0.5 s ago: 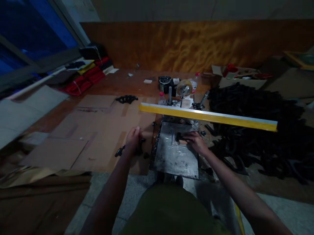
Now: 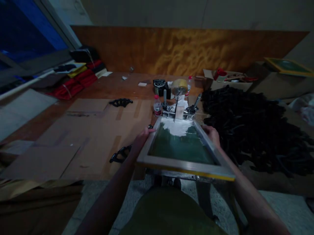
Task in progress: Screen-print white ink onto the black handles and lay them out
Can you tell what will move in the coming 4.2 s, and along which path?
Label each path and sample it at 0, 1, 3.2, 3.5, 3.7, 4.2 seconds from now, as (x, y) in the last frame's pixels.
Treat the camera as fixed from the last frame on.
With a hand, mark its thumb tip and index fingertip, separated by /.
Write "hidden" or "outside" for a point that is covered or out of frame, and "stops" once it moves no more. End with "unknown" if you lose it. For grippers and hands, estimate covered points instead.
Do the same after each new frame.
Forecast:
aluminium screen-printing frame: (180, 144) (176, 151) (183, 110) stops
small wooden squeegee: (180, 113) (175, 138) hidden hidden hidden hidden
bunch of black handles: (121, 155) (121, 155) (107, 152) (108, 149) stops
left hand: (151, 133)/(155, 135) (156, 146)/(154, 141) unknown
right hand: (201, 129)/(199, 129) (181, 140)/(177, 139) (127, 155)/(128, 151) (130, 152)/(130, 151) (128, 155)/(127, 152) (132, 153)/(131, 148)

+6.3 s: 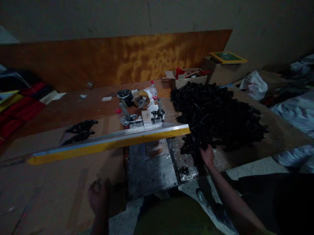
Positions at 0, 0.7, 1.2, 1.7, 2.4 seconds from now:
aluminium screen-printing frame: (130, 138) (130, 138) (130, 138) (129, 159) (135, 170)
small wooden squeegee: (147, 119) (147, 119) (147, 119) (147, 119) (153, 135)
black handle: (202, 142) (175, 138) (150, 148) hidden hidden
left hand: (105, 180)/(96, 181) (99, 180)/(94, 179) (96, 163)/(93, 160) (95, 149)/(113, 148) (126, 167)/(127, 160)
right hand: (200, 148)/(205, 144) (174, 140)/(175, 136) (155, 150)/(151, 146) (164, 141)/(163, 144) (150, 136)/(150, 136)

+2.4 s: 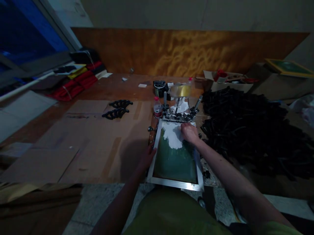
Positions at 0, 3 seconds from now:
aluminium screen-printing frame: (176, 153) (182, 150)
small wooden squeegee: (184, 129) (187, 113)
left hand: (156, 148)/(155, 143) (151, 139)/(154, 138)
right hand: (182, 130)/(181, 129) (200, 133)/(197, 128)

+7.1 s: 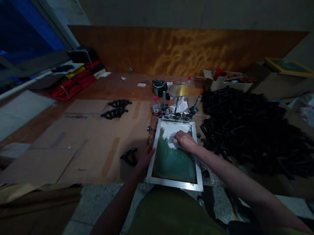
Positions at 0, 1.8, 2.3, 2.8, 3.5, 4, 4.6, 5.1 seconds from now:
aluminium screen-printing frame: (175, 153) (187, 122) (187, 122) (181, 150) (176, 154) (177, 155) (188, 121) (185, 121)
small wooden squeegee: (175, 139) (185, 113) (185, 113) (185, 113) (177, 144) (180, 135) (186, 113) (186, 113)
black handle: hidden (205, 142) (183, 140) hidden hidden hidden (177, 140) hidden
left hand: (155, 148)/(154, 143) (128, 166)/(127, 164) unknown
right hand: (181, 141)/(177, 140) (206, 151)/(202, 149) (189, 142)/(185, 138) (201, 134)/(198, 134) (182, 144)/(178, 143) (179, 137)/(175, 134) (188, 139)/(187, 136) (196, 147)/(192, 145)

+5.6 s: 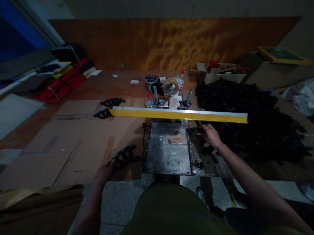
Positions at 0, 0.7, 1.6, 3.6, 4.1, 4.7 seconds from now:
aluminium screen-printing frame: (177, 115) (171, 145) (168, 148) (145, 110) stops
small wooden squeegee: (173, 104) (173, 104) (167, 131) hidden hidden (173, 106)
bunch of black handles: (124, 157) (115, 160) (115, 160) (106, 162) (100, 153) (93, 126)
left hand: (119, 158)/(118, 162) (141, 136)/(147, 135) (148, 147)/(148, 143) unknown
right hand: (199, 134)/(196, 129) (192, 125)/(190, 121) (175, 135)/(172, 136) (127, 160)/(127, 156) (127, 159)/(123, 154) (142, 143)/(141, 140)

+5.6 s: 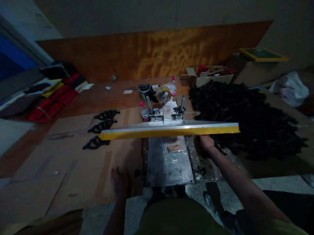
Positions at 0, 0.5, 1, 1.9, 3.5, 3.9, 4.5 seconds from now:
aluminium screen-printing frame: (169, 129) (169, 129) (171, 144) (168, 157) (169, 128) (169, 128) (171, 154)
small wooden squeegee: (168, 113) (168, 113) (168, 113) (167, 148) (165, 117) stops
black handle: hidden (171, 143) hidden hidden hidden (124, 165) (122, 166)
left hand: (124, 170)/(117, 167) (123, 161)/(119, 158) (130, 136)/(140, 137) (147, 155)/(147, 150) unknown
right hand: (204, 140)/(200, 136) (174, 146)/(170, 143) (192, 130)/(191, 129) (173, 149)/(169, 149) (192, 143)/(193, 145) (196, 143)/(195, 139) (188, 130)/(185, 126)

